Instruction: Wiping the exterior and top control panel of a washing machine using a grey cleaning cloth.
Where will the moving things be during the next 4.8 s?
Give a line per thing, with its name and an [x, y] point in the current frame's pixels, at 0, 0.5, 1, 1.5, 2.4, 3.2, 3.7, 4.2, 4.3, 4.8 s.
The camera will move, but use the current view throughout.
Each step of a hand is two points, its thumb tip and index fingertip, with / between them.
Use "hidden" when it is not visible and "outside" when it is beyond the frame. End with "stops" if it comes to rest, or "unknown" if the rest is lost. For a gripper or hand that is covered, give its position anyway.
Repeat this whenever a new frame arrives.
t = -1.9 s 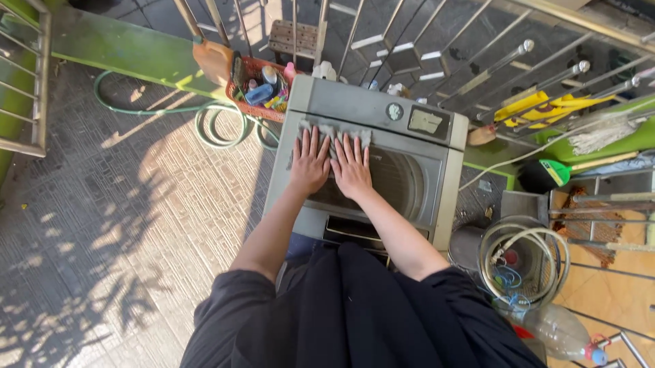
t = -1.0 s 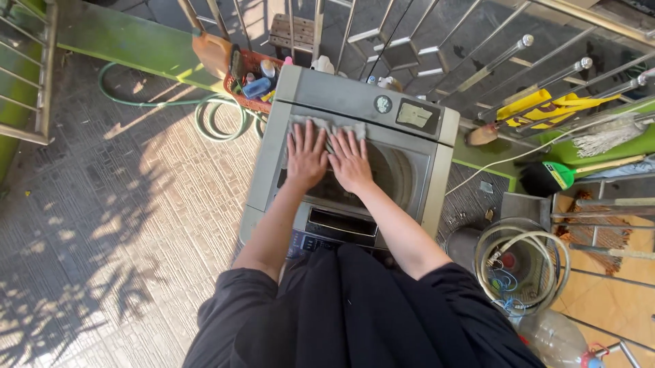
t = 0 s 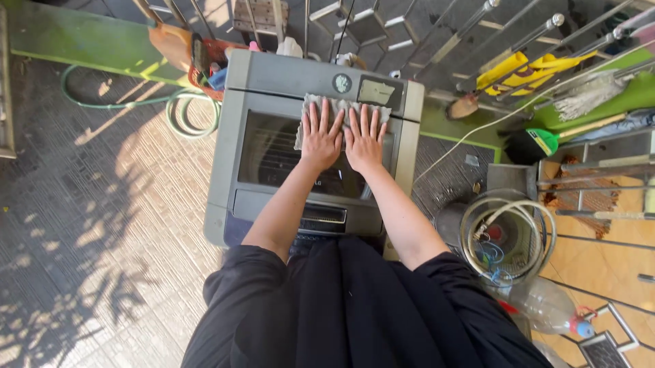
grey cleaning cloth: [344, 119] [355, 126] [363, 132] [364, 137] [361, 144] [325, 133] [311, 131] [303, 129] [304, 143] [299, 142]
left hand: [342, 139]/[342, 115] [355, 142]/[358, 118] [363, 153]/[368, 130] [368, 156]/[370, 132] [360, 168]/[364, 141] [328, 154]/[325, 129] [315, 153]/[310, 129] [307, 153]/[299, 128] [306, 167]/[298, 141] [302, 164]/[296, 139]
right hand: [347, 136]/[351, 115] [358, 140]/[371, 119] [367, 146]/[378, 125] [367, 152]/[379, 130] [355, 168]/[372, 143] [328, 151]/[332, 129] [314, 150]/[319, 126] [304, 153]/[308, 129] [305, 166]/[308, 141] [299, 162]/[304, 136]

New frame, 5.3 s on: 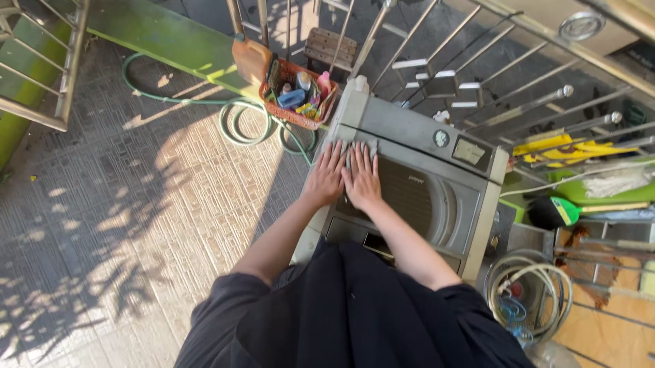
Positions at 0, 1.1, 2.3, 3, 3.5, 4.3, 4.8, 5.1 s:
grey cleaning cloth: [349, 151] [349, 128] [337, 151] [294, 169] [288, 154] [291, 134] [281, 113] [274, 105]
left hand: [345, 171]/[344, 146] [347, 153]/[346, 140] [337, 172]/[337, 161] [291, 189]/[284, 168] [285, 178]/[282, 152] [287, 157]/[297, 143] [279, 136]/[289, 129] [269, 123]/[280, 115]
right hand: [342, 168]/[352, 145] [347, 124]/[350, 118] [339, 145]/[347, 149] [294, 176]/[295, 152] [288, 169]/[295, 146] [285, 129]/[301, 105] [274, 116]/[294, 96] [269, 105]/[281, 105]

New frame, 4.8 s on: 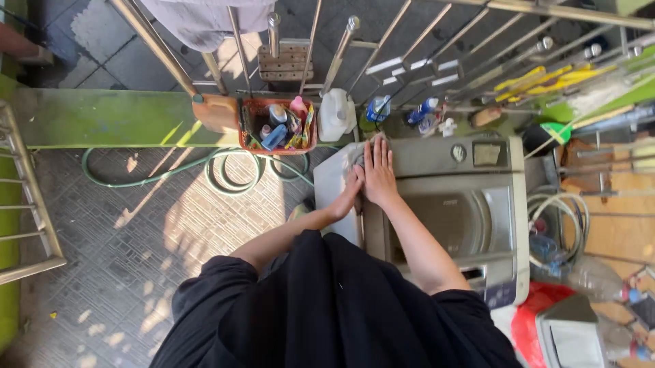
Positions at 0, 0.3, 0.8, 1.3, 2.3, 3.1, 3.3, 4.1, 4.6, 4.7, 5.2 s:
grey cleaning cloth: [356, 158] [350, 156] [357, 167] [388, 165] [407, 150] [467, 93] [465, 90] [460, 96] [462, 93] [462, 100] [464, 95]
left hand: [362, 182]/[360, 166] [351, 175]/[350, 159] [348, 173]/[353, 165] [375, 185]/[380, 168] [407, 155]/[396, 155] [461, 104]/[459, 99] [460, 98]/[461, 99] [458, 102]/[461, 106] [459, 101]/[461, 102] stops
right hand: [356, 167]/[369, 141] [352, 161]/[360, 154] [359, 174]/[363, 178] [402, 177]/[403, 169] [416, 146]/[421, 153] [467, 95]/[468, 93] [467, 89]/[469, 92] [462, 96]/[458, 101] [461, 97]/[459, 105] [462, 98]/[461, 108] [464, 102]/[461, 110]

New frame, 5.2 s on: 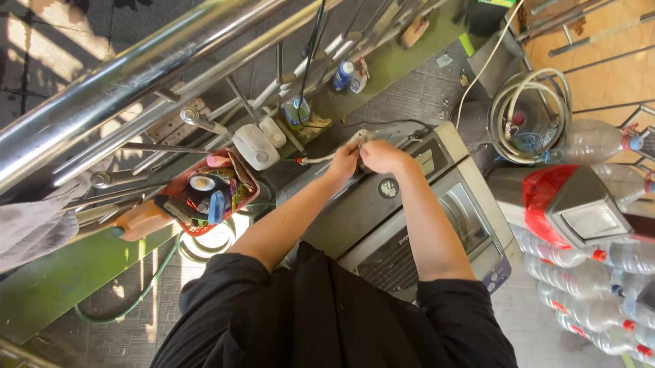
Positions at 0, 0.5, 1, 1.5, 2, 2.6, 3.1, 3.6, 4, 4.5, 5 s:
grey cleaning cloth: [362, 139] [364, 136] [358, 139] [355, 142] [363, 157] [340, 195] [339, 206] [379, 212] [376, 205] [378, 197] [403, 183]
left hand: [360, 150]/[366, 140] [366, 145]/[373, 140] [364, 146]/[372, 142] [358, 146]/[366, 142] [357, 181]/[366, 175] [331, 206]/[327, 195] [323, 224]/[325, 223] [364, 238]/[375, 220] [392, 241]/[396, 215] [402, 236]/[401, 209] [419, 226]/[414, 204]
right hand: [362, 154]/[365, 159] [363, 143]/[365, 147] [358, 137]/[363, 146] [355, 136]/[356, 140] [371, 163]/[378, 148] [345, 199]/[350, 197] [360, 217]/[363, 212] [385, 194]/[394, 197] [381, 191]/[386, 195] [381, 197]/[385, 196] [423, 169]/[424, 158]

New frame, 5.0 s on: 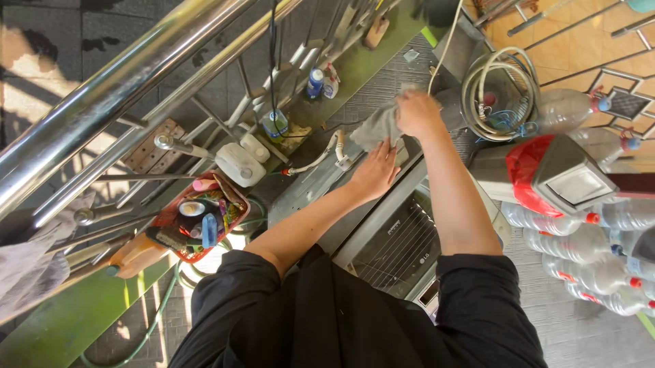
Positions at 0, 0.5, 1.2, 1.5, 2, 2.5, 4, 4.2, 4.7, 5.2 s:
grey cleaning cloth: [379, 128] [388, 142] [383, 174] [346, 193] [350, 223] [348, 191] [326, 156] [340, 174] [337, 165] [351, 162]
left hand: [399, 168]/[393, 147] [401, 177]/[394, 150] [407, 221]/[404, 194] [378, 230]/[359, 204] [389, 260]/[370, 237] [371, 232]/[360, 210] [339, 186]/[328, 167] [347, 197]/[335, 176] [344, 184]/[331, 164] [365, 185]/[351, 167]
right hand: [398, 109]/[399, 98] [401, 130]/[397, 121] [398, 170]/[394, 146] [364, 201]/[348, 177] [371, 230]/[349, 213] [359, 204]/[346, 182] [335, 170]/[323, 149] [352, 185]/[339, 166] [350, 180]/[339, 159] [368, 175]/[355, 156]

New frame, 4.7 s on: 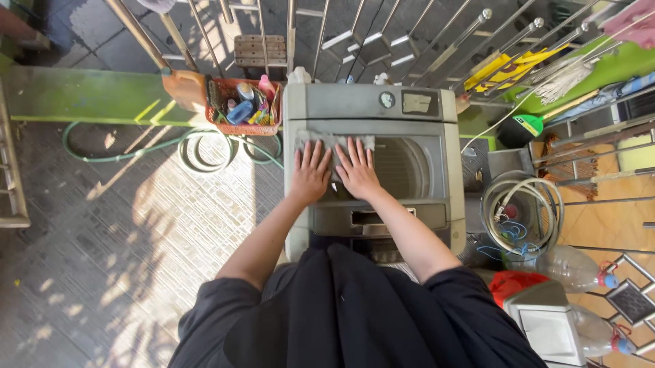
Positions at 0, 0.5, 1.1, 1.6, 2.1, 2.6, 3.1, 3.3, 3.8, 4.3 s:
grey cleaning cloth: [334, 148] [346, 152] [371, 146] [384, 143] [399, 147] [404, 160] [395, 162] [390, 163] [368, 156] [359, 157]
left hand: [330, 167]/[329, 144] [347, 178]/[344, 156] [372, 167]/[370, 145] [386, 171]/[386, 149] [403, 170]/[402, 146] [405, 185]/[404, 161] [394, 190]/[394, 166] [390, 191]/[390, 167] [371, 183]/[367, 159] [361, 182]/[358, 159]
right hand: [337, 167]/[337, 145] [354, 173]/[351, 151] [374, 160]/[377, 137] [390, 163]/[396, 139] [407, 157]/[412, 134] [406, 170]/[409, 147] [399, 183]/[403, 159] [394, 183]/[394, 159] [374, 173]/[373, 149] [364, 176]/[361, 152]

